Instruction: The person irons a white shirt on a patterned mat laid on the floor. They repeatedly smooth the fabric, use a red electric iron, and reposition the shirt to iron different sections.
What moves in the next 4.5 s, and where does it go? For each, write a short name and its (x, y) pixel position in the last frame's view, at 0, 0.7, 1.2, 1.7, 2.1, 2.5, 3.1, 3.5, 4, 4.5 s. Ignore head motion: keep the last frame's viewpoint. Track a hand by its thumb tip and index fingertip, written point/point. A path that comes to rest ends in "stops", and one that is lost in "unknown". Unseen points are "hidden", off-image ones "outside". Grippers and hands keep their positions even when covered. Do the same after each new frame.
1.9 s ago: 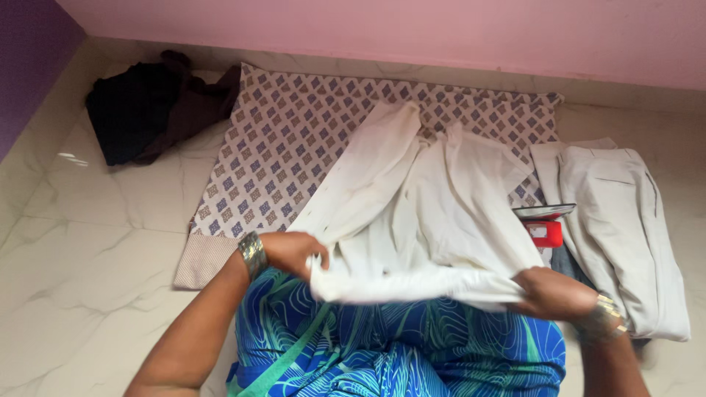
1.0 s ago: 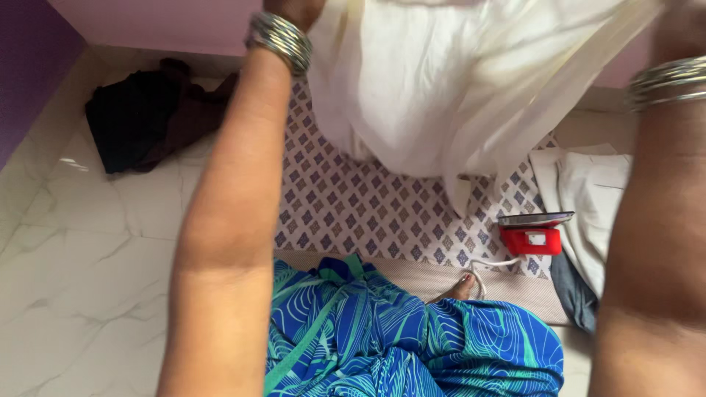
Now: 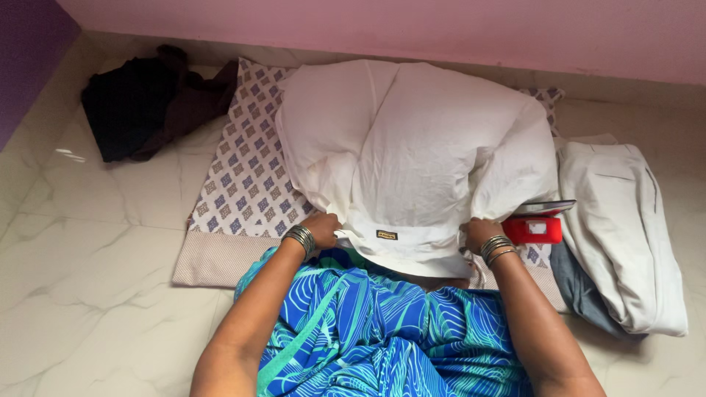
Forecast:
red electric iron: (536, 224) (536, 224) (543, 220) (571, 217) (470, 206) (388, 206) (379, 194) (384, 170) (397, 157) (407, 194)
left hand: (333, 239)/(337, 235) (325, 234)/(342, 221) (329, 222)/(340, 212) (350, 242)/(358, 239) (369, 276)/(379, 262) (372, 272)/(381, 269) (375, 287)/(393, 282) (376, 289)/(394, 282) (376, 238)/(379, 218) (365, 252)/(359, 213)
right hand: (471, 238)/(461, 230) (480, 243)/(480, 241) (527, 235)/(538, 227) (577, 209)/(594, 214) (473, 198)/(492, 192) (396, 196)/(411, 186) (397, 202)/(407, 181) (402, 179)/(411, 159) (413, 166)/(422, 144) (427, 200)/(438, 179)

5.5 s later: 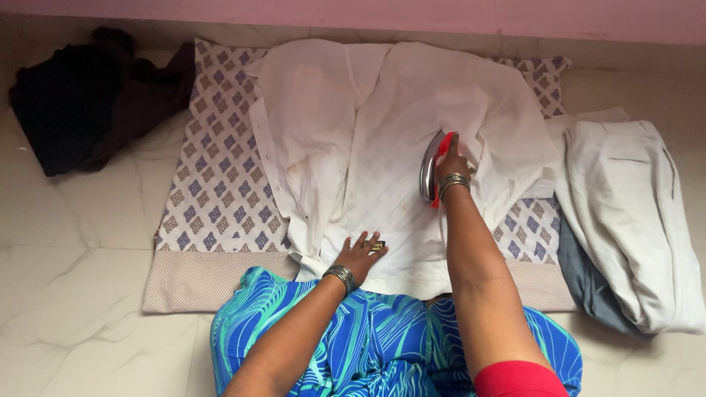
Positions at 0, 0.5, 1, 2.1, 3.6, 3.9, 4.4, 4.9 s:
red electric iron: (437, 169) (430, 179) (414, 225) (371, 165) (350, 211) (345, 190) (350, 200) (369, 221)
left hand: (361, 262)/(386, 247) (359, 262)/(387, 247) (362, 262)/(389, 247) (356, 284)/(378, 242) (349, 225)/(333, 192) (347, 236)/(341, 214) stops
right hand: (442, 160)/(458, 132) (436, 167)/(449, 142) (414, 211)/(423, 182) (375, 156)/(377, 125) (348, 201)/(347, 174) (348, 178)/(345, 151) (356, 193)/(351, 163) (372, 211)/(371, 183)

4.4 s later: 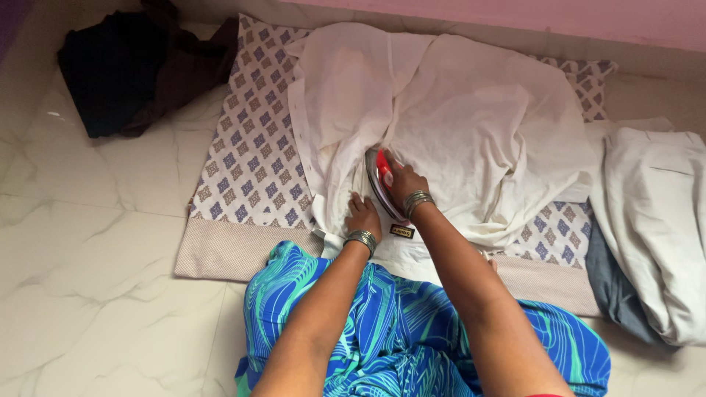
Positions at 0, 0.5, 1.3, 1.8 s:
red electric iron: (384, 183) (400, 205) (387, 147) (414, 173)
right hand: (390, 177)/(388, 148) (404, 195)/(405, 169) (393, 139)/(396, 109) (418, 158)/(424, 135)

